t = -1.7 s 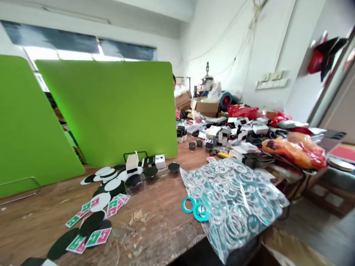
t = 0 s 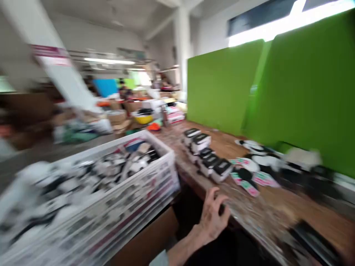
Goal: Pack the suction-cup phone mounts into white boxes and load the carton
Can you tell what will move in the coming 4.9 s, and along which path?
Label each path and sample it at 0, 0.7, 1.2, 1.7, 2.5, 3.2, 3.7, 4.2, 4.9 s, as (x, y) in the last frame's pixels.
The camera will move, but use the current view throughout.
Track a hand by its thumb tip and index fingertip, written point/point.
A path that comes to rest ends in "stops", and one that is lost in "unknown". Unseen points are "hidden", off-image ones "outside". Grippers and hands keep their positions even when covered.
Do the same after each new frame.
black and white product box: (313, 242) (306, 220) (309, 226) (318, 220) (300, 208) (280, 198) (276, 200) (272, 195) (282, 195)

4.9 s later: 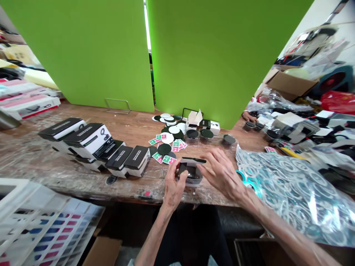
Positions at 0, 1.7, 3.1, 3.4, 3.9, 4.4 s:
black and white product box: (190, 171) (186, 174) (176, 172) (174, 175) (170, 181) (168, 182)
bagged suction-cup phone mount: (192, 174) hidden (208, 170) stops
left hand: (185, 171)/(181, 159) (190, 176)/(175, 159) (170, 186)/(164, 160) (170, 190)/(164, 162) (167, 194)/(175, 166) (165, 194)/(171, 167)
right hand: (199, 170)/(194, 169) (191, 178)/(193, 169) (213, 166)/(210, 171) (216, 166)/(214, 167) (180, 195)/(178, 197) unknown

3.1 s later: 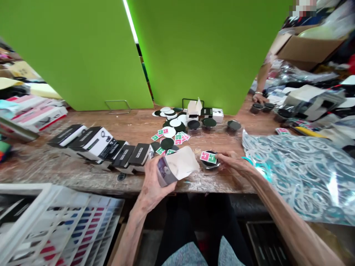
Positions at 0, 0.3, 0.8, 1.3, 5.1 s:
black and white product box: (176, 166) (175, 169) (172, 176) (170, 176) hidden
left hand: (172, 180)/(162, 156) (173, 184)/(163, 158) (170, 188)/(175, 160) (169, 187)/(172, 161) unknown
right hand: (214, 156)/(213, 161) (218, 156)/(216, 156) (183, 187)/(182, 189) unknown

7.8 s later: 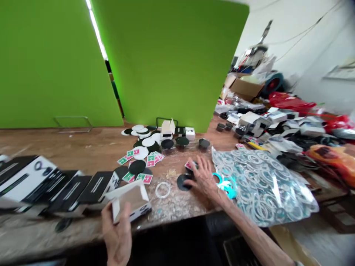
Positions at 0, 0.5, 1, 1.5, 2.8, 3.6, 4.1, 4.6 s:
black and white box with open flaps: (130, 202) (125, 213) (120, 223) (136, 201) (141, 195) (135, 204) stops
white ring: (163, 190) (162, 196) (160, 173) (160, 173) (160, 173) (160, 173) (160, 173) (158, 176)
left hand: (126, 206)/(116, 202) (117, 216)/(111, 212) (109, 231)/(99, 224) (133, 207)/(127, 198) (138, 197)/(129, 188) (122, 208)/(122, 198) (117, 212)/(116, 202) (118, 211)/(118, 202)
right hand: (187, 181)/(189, 162) (162, 201)/(159, 193) (135, 192)/(128, 188) (146, 200)/(146, 189) (177, 190)/(172, 184) (179, 195)/(182, 187) (161, 182)/(161, 175) (159, 172)/(158, 169)

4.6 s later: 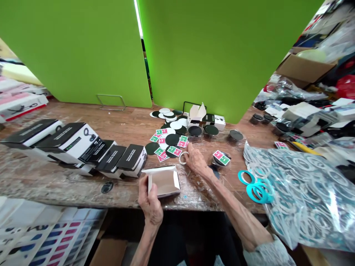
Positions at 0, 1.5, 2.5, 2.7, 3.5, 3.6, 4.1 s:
black and white box with open flaps: (163, 182) (163, 179) (183, 179) (183, 180) (183, 189) (182, 194) (185, 181)
bagged suction-cup phone mount: (221, 160) (223, 153) (225, 170) (185, 177) (184, 178) (185, 179) (188, 181)
black round pad: (215, 173) (222, 162) (229, 188) (181, 195) hidden hidden hidden
left hand: (151, 184)/(149, 176) (154, 181)/(152, 171) (168, 177)/(172, 168) unknown
right hand: (186, 155)/(184, 151) (226, 162)/(223, 157) (225, 186)/(229, 165) (187, 197)/(197, 172) (188, 194)/(176, 183) (190, 195)/(179, 186) (199, 185)/(196, 171)

